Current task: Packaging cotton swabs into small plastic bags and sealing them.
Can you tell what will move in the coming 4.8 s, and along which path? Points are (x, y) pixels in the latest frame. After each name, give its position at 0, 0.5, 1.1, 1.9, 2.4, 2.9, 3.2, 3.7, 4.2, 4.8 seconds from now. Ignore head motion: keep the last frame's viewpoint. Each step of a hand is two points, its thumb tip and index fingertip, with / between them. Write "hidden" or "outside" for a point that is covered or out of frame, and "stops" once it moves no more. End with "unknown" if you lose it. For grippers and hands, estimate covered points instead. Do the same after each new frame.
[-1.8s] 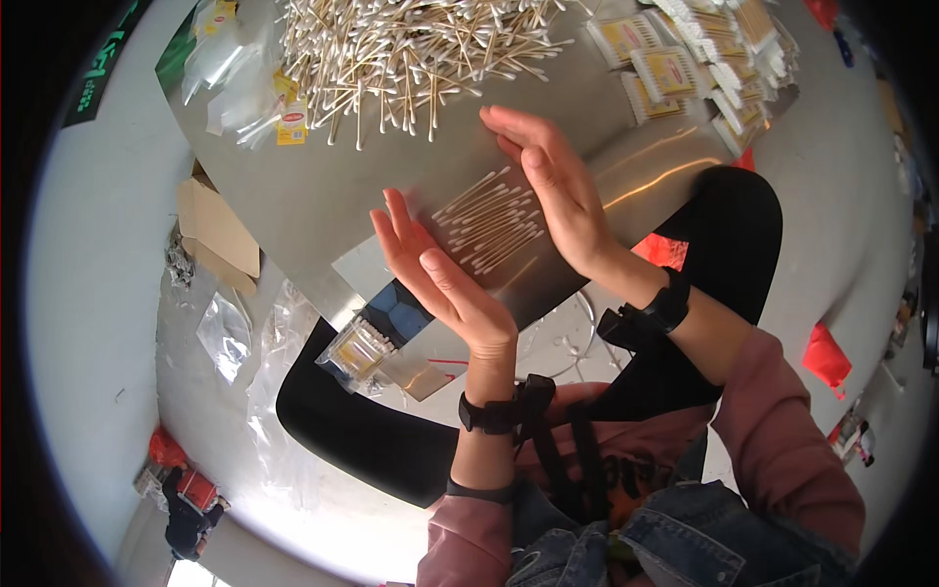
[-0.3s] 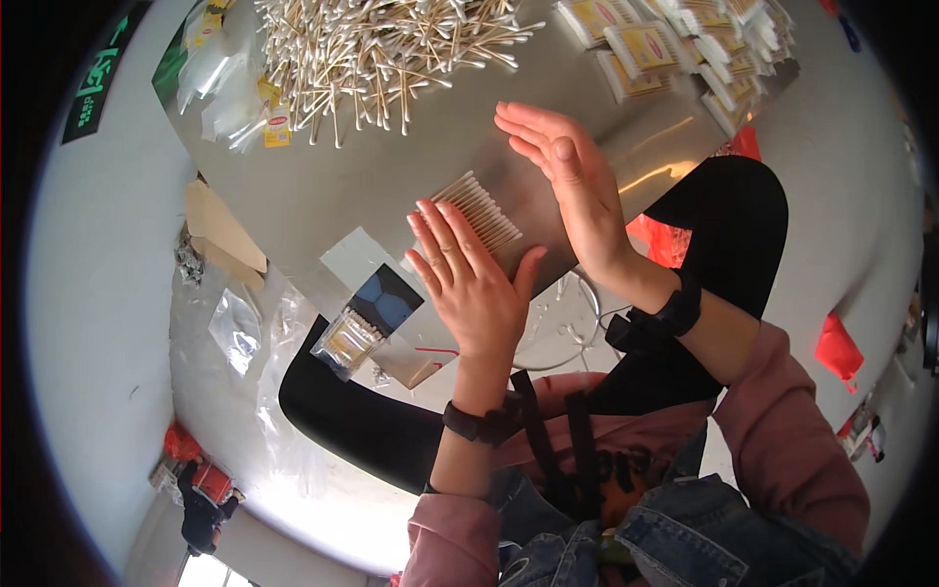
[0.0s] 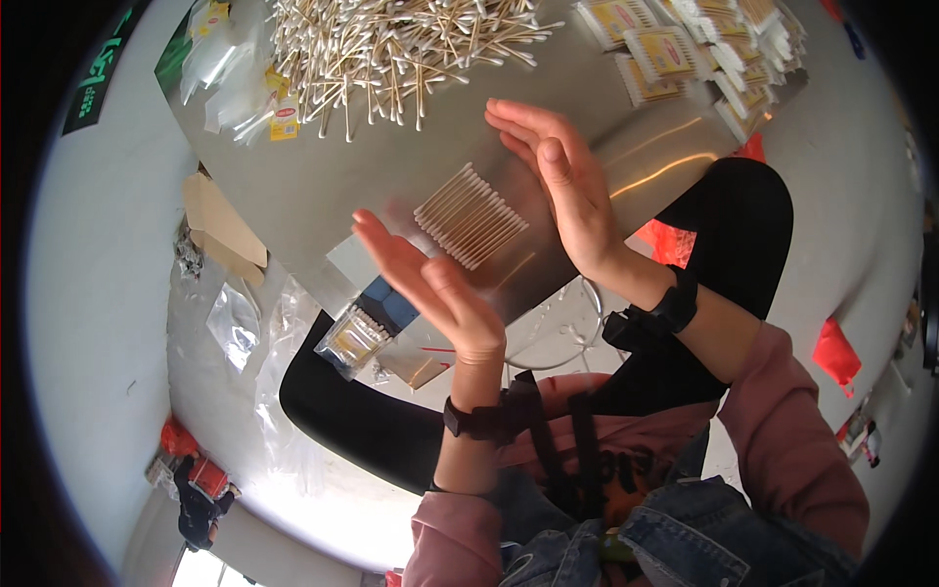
row of cotton swabs: (471, 216) (471, 216) (478, 213) (480, 213) (480, 214) (479, 214) (479, 215) (481, 218) (482, 221) (493, 220)
left hand: (464, 245)/(376, 209) (436, 252)/(347, 220) (561, 231)/(447, 184) unknown
right hand: (550, 142)/(505, 109) (551, 105)/(508, 79) (547, 198)/(549, 217) (537, 195)/(541, 215) (536, 187)/(532, 204) (533, 178)/(521, 194) (529, 174)/(517, 189) (527, 168)/(507, 182) (521, 166)/(499, 176) (481, 170)/(489, 167)

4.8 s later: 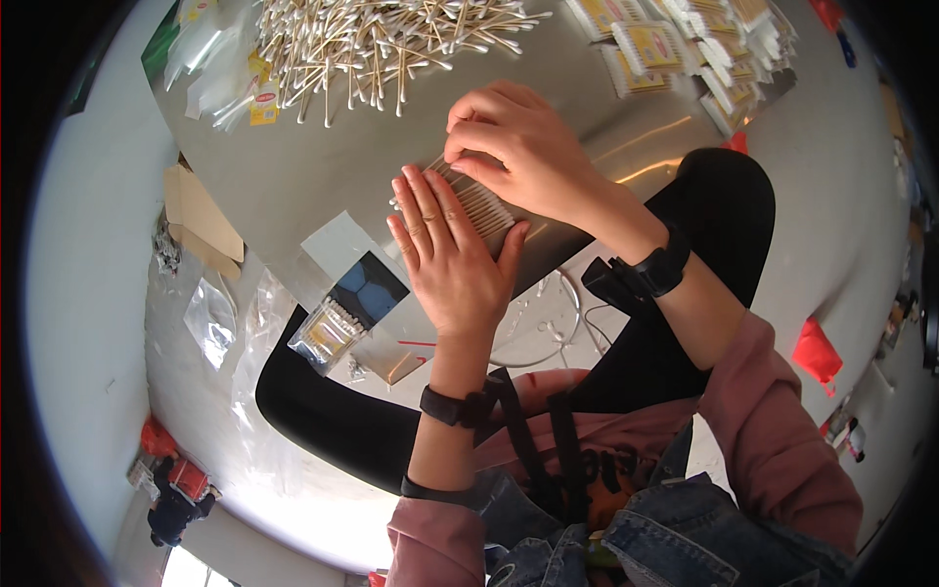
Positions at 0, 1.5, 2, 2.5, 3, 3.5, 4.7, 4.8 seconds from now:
row of cotton swabs: (471, 210) (469, 216) (469, 215) (468, 216) (468, 216) (468, 217) (381, 271) (379, 273)
small bunch of cotton swabs: (434, 167) (476, 116) stops
right hand: (460, 159)/(468, 156) (532, 205)/(525, 216) (530, 195)/(520, 204) (524, 185)/(513, 195) (516, 184)/(509, 192) (513, 177)/(493, 180) (371, 225)/(339, 188) (369, 226)/(336, 188)

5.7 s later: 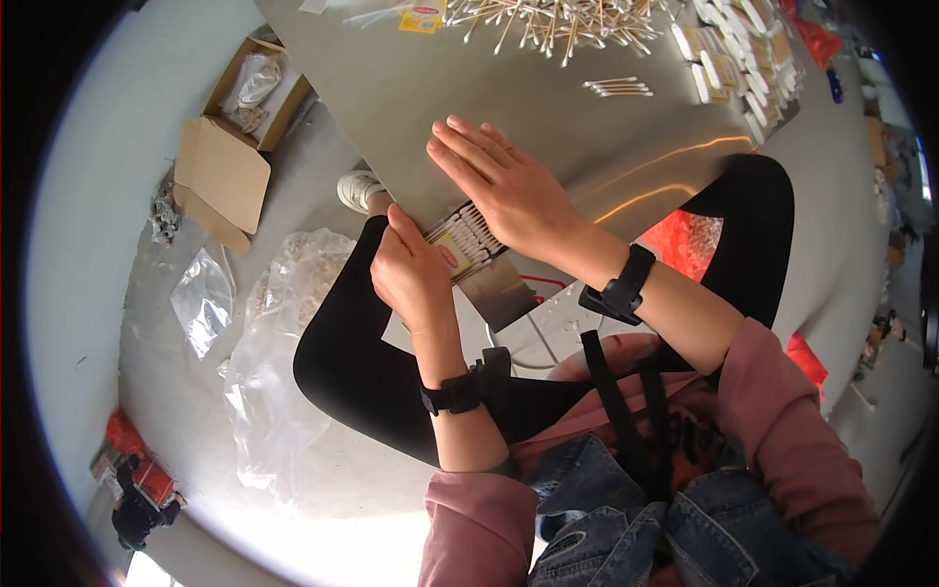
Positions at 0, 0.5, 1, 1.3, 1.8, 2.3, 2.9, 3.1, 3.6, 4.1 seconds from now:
small bunch of cotton swabs: (618, 87) (618, 87) (618, 87) (618, 87) (618, 87) (618, 87) (618, 87) (609, 90) (598, 107) (596, 143)
row of cotton swabs: hidden hidden hidden hidden hidden hidden hidden hidden (525, 56) (560, 134)
left hand: (396, 208)/(420, 239) (399, 204)/(422, 233) (398, 201)/(421, 231) (399, 199)/(424, 231) (404, 202)/(425, 237) (412, 202)/(418, 228) (351, 235)/(370, 250) (386, 187)/(371, 186) (541, 59)/(522, 46) (557, 159)/(557, 148)
right hand: (469, 180)/(440, 145) (464, 185)/(430, 149) (465, 182)/(434, 150) (460, 188)/(427, 153) (450, 197)/(416, 157) (411, 225)/(380, 182) (499, 183)/(482, 134) (615, 107)/(604, 81) (615, 116)/(611, 111) (604, 147)/(599, 133)

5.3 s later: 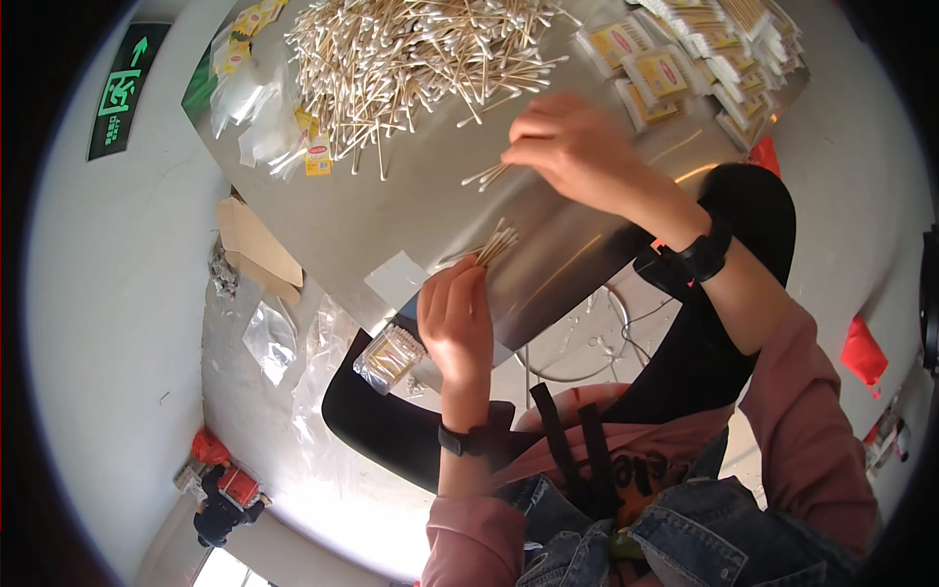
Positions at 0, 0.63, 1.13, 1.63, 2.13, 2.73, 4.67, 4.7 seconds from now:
row of cotton swabs: (489, 251) (486, 201) (509, 239) (519, 249) (499, 210) stops
left hand: (478, 271)/(477, 270) (549, 215)/(456, 176) (571, 252)/(484, 207) (572, 267)/(490, 231) (568, 228)/(474, 196) (408, 264)/(381, 232) (495, 231)/(477, 218) (494, 228)/(475, 213)
right hand: (533, 166)/(518, 164) (542, 165)/(517, 153) (527, 150)/(516, 145) (500, 194)/(503, 191) (536, 159)/(524, 150) (509, 141)/(488, 117) (531, 171)/(529, 158) (529, 170)/(526, 158)

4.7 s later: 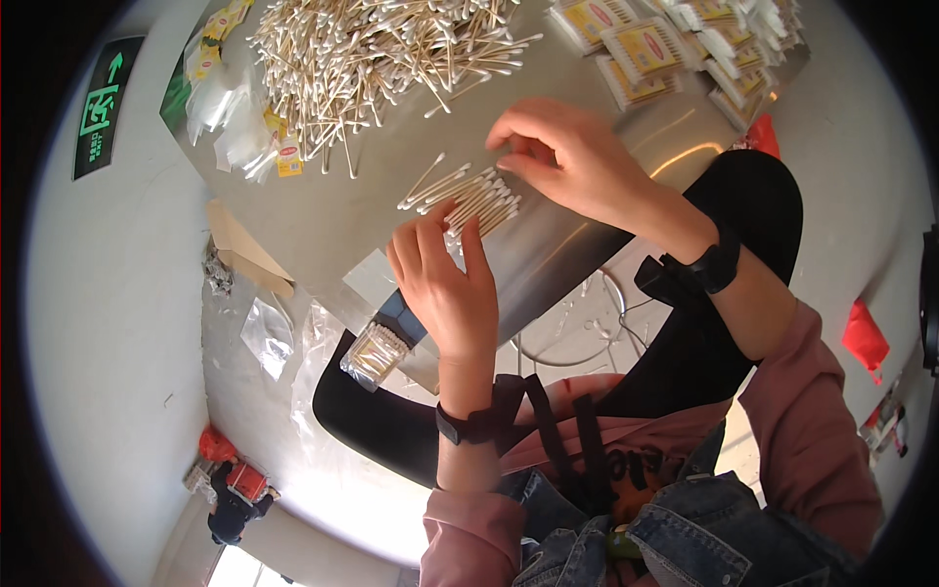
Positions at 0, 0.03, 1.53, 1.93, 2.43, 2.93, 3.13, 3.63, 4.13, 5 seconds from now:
row of cotton swabs: (469, 204) (470, 203) (454, 203) (455, 199) (470, 214) (465, 227) (470, 224) (473, 223) stops
left hand: (472, 223)/(452, 211) (470, 221)/(449, 206) (443, 208)/(368, 186) (356, 235)/(339, 194) (368, 267)/(363, 208) (393, 283)/(374, 219) (388, 306)/(358, 262) (563, 259)/(464, 221) unknown
right hand: (506, 159)/(502, 145) (504, 158)/(499, 146) (482, 138)/(467, 115) (458, 117)/(432, 106) (479, 157)/(449, 133) (484, 183)/(449, 147) (517, 129)/(479, 102) (537, 180)/(526, 174) (550, 217)/(552, 223) (539, 200)/(534, 208)

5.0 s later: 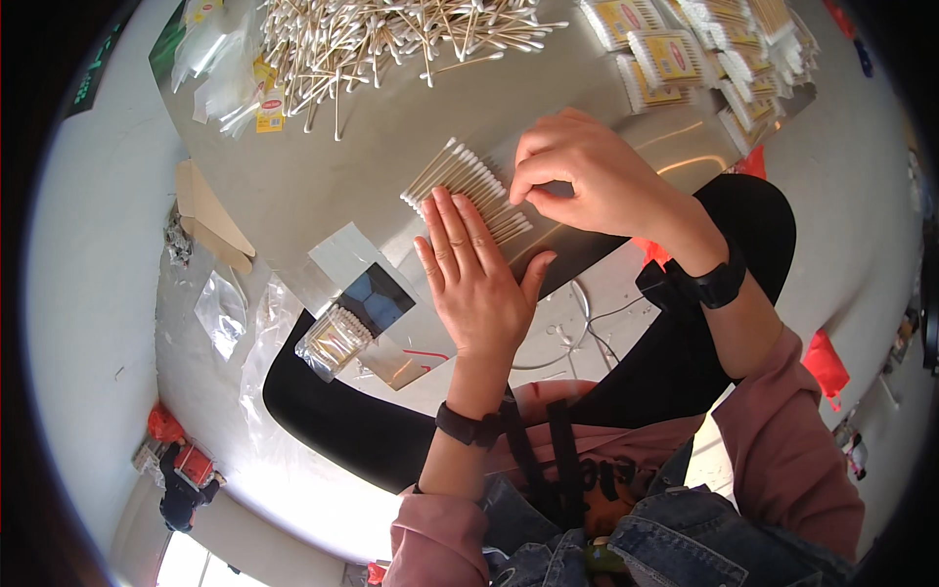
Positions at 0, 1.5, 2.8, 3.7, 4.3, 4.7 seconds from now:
row of cotton swabs: (468, 198) (473, 205) (477, 212) (493, 228) (502, 262) (514, 204)
right hand: (535, 190)/(529, 197) (514, 166)/(513, 171) (502, 164)/(501, 169) (524, 184)/(527, 184) (496, 211)/(508, 213) (737, 194)/(737, 189)

